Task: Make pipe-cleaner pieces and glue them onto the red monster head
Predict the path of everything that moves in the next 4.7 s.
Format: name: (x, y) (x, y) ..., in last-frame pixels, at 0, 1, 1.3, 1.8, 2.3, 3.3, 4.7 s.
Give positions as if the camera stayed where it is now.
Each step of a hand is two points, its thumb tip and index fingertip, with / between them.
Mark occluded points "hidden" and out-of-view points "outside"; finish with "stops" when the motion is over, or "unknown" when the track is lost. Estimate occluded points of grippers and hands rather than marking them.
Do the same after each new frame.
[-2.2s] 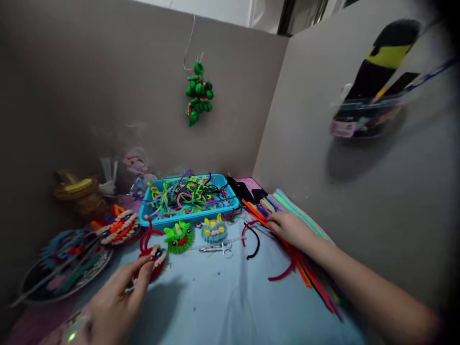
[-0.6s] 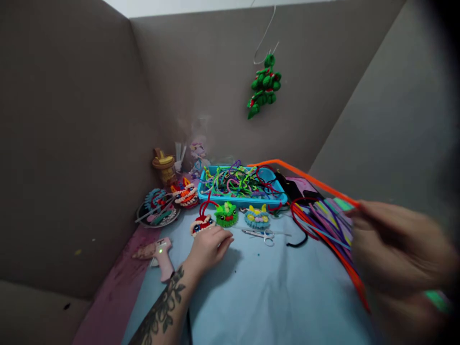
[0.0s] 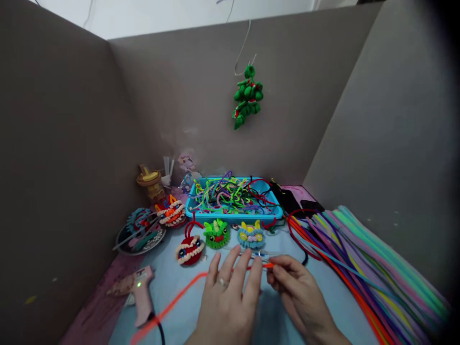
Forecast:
orange pipe cleaner: (205, 275) (196, 297) (203, 313) (196, 295) (198, 293) (200, 300) (248, 276)
left hand: (254, 285)/(260, 267) (240, 281)/(247, 278) (250, 287)/(257, 291) (239, 280)/(244, 278) (242, 282)/(247, 283) (241, 279)/(247, 283) (250, 281)/(247, 277)
right hand: (272, 267)/(271, 262) (256, 267)/(256, 275) (261, 268)/(264, 275) (253, 274)/(250, 271) (258, 272)/(253, 279) (255, 272)/(251, 279) (252, 271)/(255, 281)

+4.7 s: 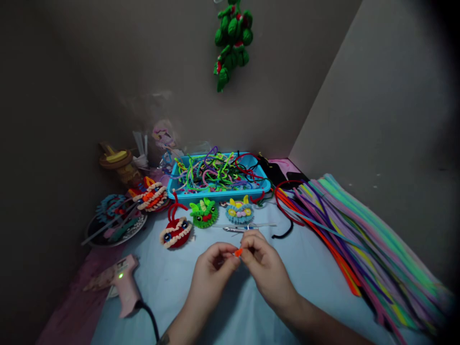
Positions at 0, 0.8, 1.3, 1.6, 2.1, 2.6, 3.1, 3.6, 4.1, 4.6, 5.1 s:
orange pipe cleaner: (237, 253) (222, 259) (221, 259) (235, 256) (243, 280) (229, 250) (233, 256) (235, 256) (236, 261) (237, 262) (232, 250)
left hand: (240, 257)/(237, 254) (230, 255)/(234, 262) (232, 256)/(236, 259) (234, 259)/(239, 253) (241, 279)/(251, 275) (230, 254)/(232, 254) (235, 258)/(234, 263) (234, 259)/(239, 264) (232, 263)/(240, 268) (238, 262)/(234, 264) (229, 255)/(232, 259)
right hand: (242, 248)/(245, 258) (240, 257)/(238, 254) (244, 255)/(240, 260) (240, 258)/(241, 264) (252, 286)/(245, 280) (243, 258)/(241, 250) (243, 260)/(232, 256) (242, 258)/(233, 254) (241, 256)/(234, 262) (237, 259)/(242, 265) (241, 252)/(238, 241)

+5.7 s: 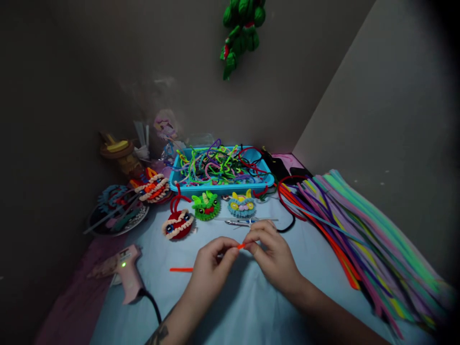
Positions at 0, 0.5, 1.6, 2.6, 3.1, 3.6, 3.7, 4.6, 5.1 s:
orange pipe cleaner: (240, 247) (239, 242) (238, 249) (236, 246) (238, 243) (223, 284) (223, 284) (239, 240) (224, 278)
left hand: (238, 249)/(240, 252) (237, 246)/(238, 252) (233, 254)/(236, 255) (232, 247)/(233, 253) (238, 249)/(242, 251) (235, 241)/(234, 254) (233, 239)/(233, 252) (238, 247)/(240, 247) (235, 242)/(234, 252)
right hand: (247, 241)/(246, 247) (242, 242)/(241, 241) (241, 247)/(240, 251) (241, 246)/(239, 246) (244, 241)/(245, 249) (245, 255)/(232, 246) (245, 254)/(234, 246) (246, 239)/(245, 245) (244, 255)/(231, 247)

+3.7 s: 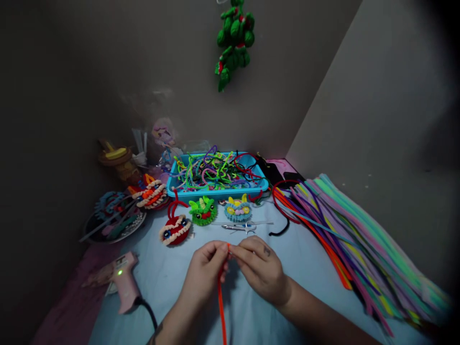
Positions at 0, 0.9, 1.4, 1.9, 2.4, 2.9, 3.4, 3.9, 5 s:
orange pipe cleaner: (220, 287) (235, 243) (221, 282) (230, 249) (233, 245) (217, 291) (233, 256) (237, 259) (234, 252)
left hand: (229, 243)/(230, 256) (235, 251)/(236, 251) (231, 246)/(231, 256) (229, 246)/(231, 252) (235, 248)/(234, 249) (232, 246)/(230, 256) (236, 251)/(233, 261) (233, 252)/(232, 261) (231, 251)/(232, 257)
right hand: (241, 257)/(230, 249) (242, 243)/(241, 249) (240, 259)/(228, 251) (236, 249)/(236, 254) (241, 246)/(241, 253) (237, 257)/(229, 257) (237, 255)/(231, 251) (239, 256)/(236, 259) (236, 251)/(238, 256)

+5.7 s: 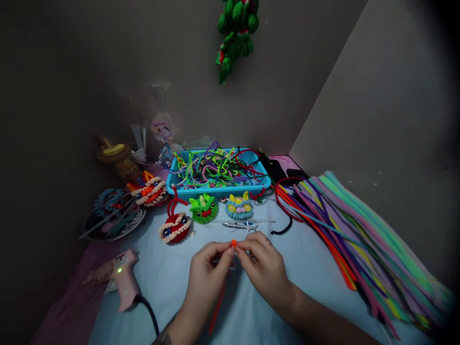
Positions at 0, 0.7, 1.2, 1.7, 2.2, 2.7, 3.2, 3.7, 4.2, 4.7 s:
orange pipe cleaner: (234, 244) (229, 246) (233, 251) (234, 246) (231, 245) (231, 247) (234, 253) (234, 256) (237, 246) (227, 247)
left hand: (234, 250)/(237, 249) (228, 244)/(230, 248) (229, 250)/(234, 252) (237, 250)/(235, 254) (236, 249)/(234, 251) (234, 246)/(233, 251) (237, 250)/(234, 255) (238, 251)/(236, 259) (238, 251)/(237, 253) (234, 249)/(233, 251)

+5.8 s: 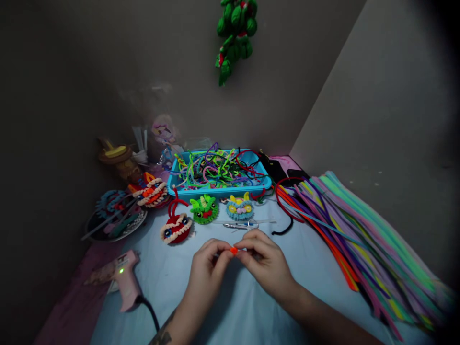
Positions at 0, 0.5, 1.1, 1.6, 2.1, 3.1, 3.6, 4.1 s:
left hand: (232, 250)/(234, 255) (233, 252)/(235, 253) (234, 249)/(234, 251) (231, 244)/(230, 253) (232, 253)/(238, 254) (232, 246)/(232, 250) (232, 245)/(234, 250) (235, 248)/(232, 246)
right hand: (238, 251)/(234, 250) (244, 245)/(242, 247) (242, 257)/(230, 247) (241, 251)/(235, 245) (239, 249)/(239, 253) (238, 256)/(228, 254) (240, 255)/(230, 254) (240, 250)/(235, 248)

